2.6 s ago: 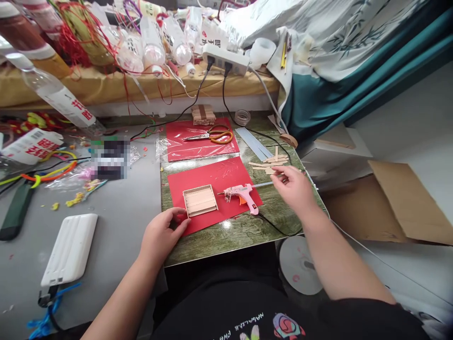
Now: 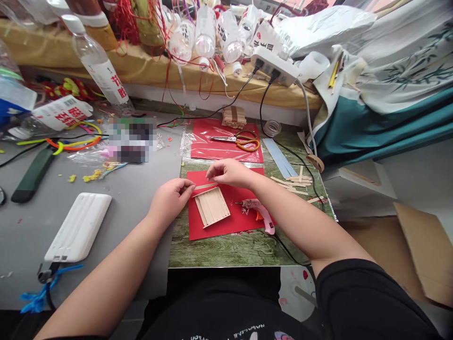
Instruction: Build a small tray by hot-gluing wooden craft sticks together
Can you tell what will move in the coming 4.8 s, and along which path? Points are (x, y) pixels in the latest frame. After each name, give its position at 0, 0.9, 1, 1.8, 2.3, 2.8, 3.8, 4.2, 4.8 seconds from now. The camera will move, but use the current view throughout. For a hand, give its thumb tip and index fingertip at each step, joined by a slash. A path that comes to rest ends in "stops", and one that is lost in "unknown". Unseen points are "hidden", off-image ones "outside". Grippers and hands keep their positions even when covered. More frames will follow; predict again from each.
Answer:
left hand: (193, 187)/(193, 188) (199, 197)/(197, 189) (198, 196)/(198, 192) (198, 195)/(197, 196) (192, 189)/(191, 190) (195, 190)/(196, 183) (200, 195)/(200, 198) stops
right hand: (213, 180)/(207, 179) (219, 184)/(214, 186) (218, 184)/(214, 187) (218, 186)/(214, 187) (219, 191)/(216, 190) stops

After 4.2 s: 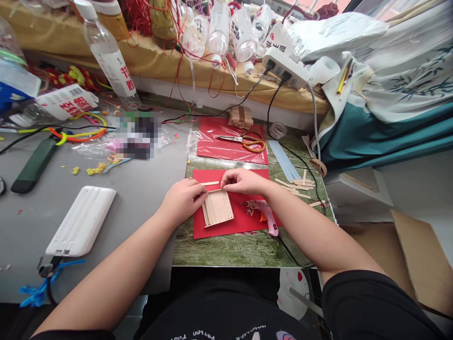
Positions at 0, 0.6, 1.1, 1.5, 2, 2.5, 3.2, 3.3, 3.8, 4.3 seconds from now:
right hand: (226, 189)/(223, 189) (226, 188)/(225, 188) (236, 171)/(237, 170) (254, 169)/(254, 162) (226, 188)/(225, 191) (225, 189)/(225, 190) (229, 189)/(225, 189) (228, 189)/(226, 189) (231, 188)/(229, 190) (233, 199)/(228, 199)

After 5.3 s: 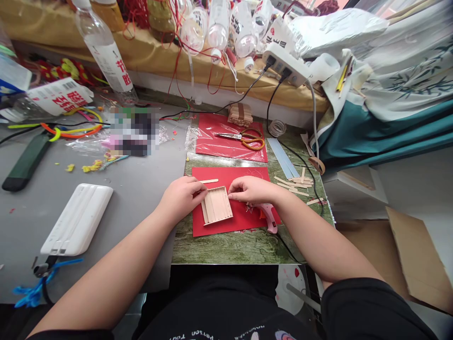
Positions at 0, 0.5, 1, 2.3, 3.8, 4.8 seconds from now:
right hand: (230, 198)/(231, 199) (229, 198)/(231, 199) (228, 196)/(230, 198) (226, 191)/(227, 193) (226, 190)/(225, 190) (235, 183)/(232, 182)

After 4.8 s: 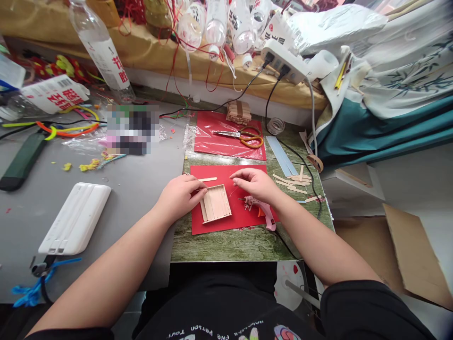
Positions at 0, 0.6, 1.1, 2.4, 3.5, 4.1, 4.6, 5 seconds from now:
small wooden craft-stick tray: (215, 204) (215, 203) (215, 203) (215, 203) (232, 212) stops
wooden craft stick: (205, 179) (205, 179) (205, 182) (207, 176) (218, 199) (209, 191) stops
pink hot glue gun: (261, 207) (266, 207) (268, 209) (287, 207) (293, 211) (250, 229) (246, 226) (244, 226)
left hand: (205, 190)/(205, 190) (192, 176)/(194, 175) (196, 181)/(194, 184) (198, 183)/(196, 182) (210, 205)/(209, 206) (205, 201)/(204, 199) (207, 207)/(206, 204) (214, 222)/(204, 224)
right hand: (234, 181)/(231, 180) (275, 220)/(276, 219) (270, 222)/(277, 217) (271, 214)/(267, 206) (278, 215)/(273, 205) (244, 237)/(241, 232) (241, 231)/(239, 225) (239, 235)/(239, 231)

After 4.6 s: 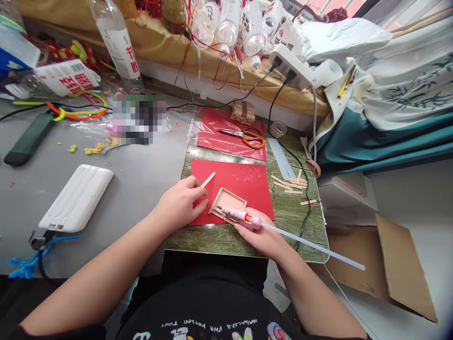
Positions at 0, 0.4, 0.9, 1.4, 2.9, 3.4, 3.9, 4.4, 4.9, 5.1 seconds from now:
left hand: (205, 198)/(204, 197) (210, 214)/(201, 216) (208, 209)/(203, 211) (208, 212)/(204, 211) (208, 211)/(203, 215) stops
right hand: (236, 224)/(234, 218) (234, 227)/(234, 224) (239, 221)/(234, 212) (235, 229)/(240, 230) (231, 227)/(240, 231) (232, 224)/(231, 222) (232, 223)/(244, 227) (233, 224)/(244, 228) (232, 221)/(246, 227) (231, 219)/(239, 226)

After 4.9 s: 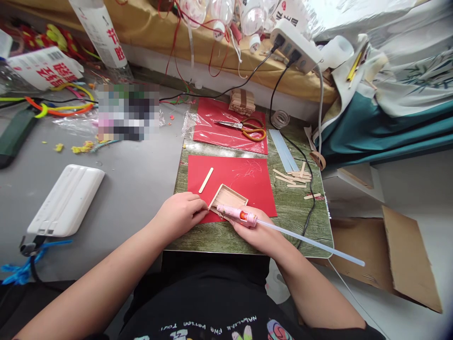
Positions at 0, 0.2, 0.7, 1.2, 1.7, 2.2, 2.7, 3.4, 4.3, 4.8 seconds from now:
pink hot glue gun: (238, 215) (239, 214) (240, 212) (240, 212) (241, 211) (240, 211) (241, 209) stops
right hand: (231, 221)/(246, 227) (231, 218)/(239, 225) (232, 219)/(232, 219) (233, 217)/(228, 214) (233, 217)/(230, 214) (233, 217)/(229, 212) (235, 214)/(225, 201) (236, 213)/(230, 208) (234, 213)/(228, 206) (235, 212)/(228, 202)

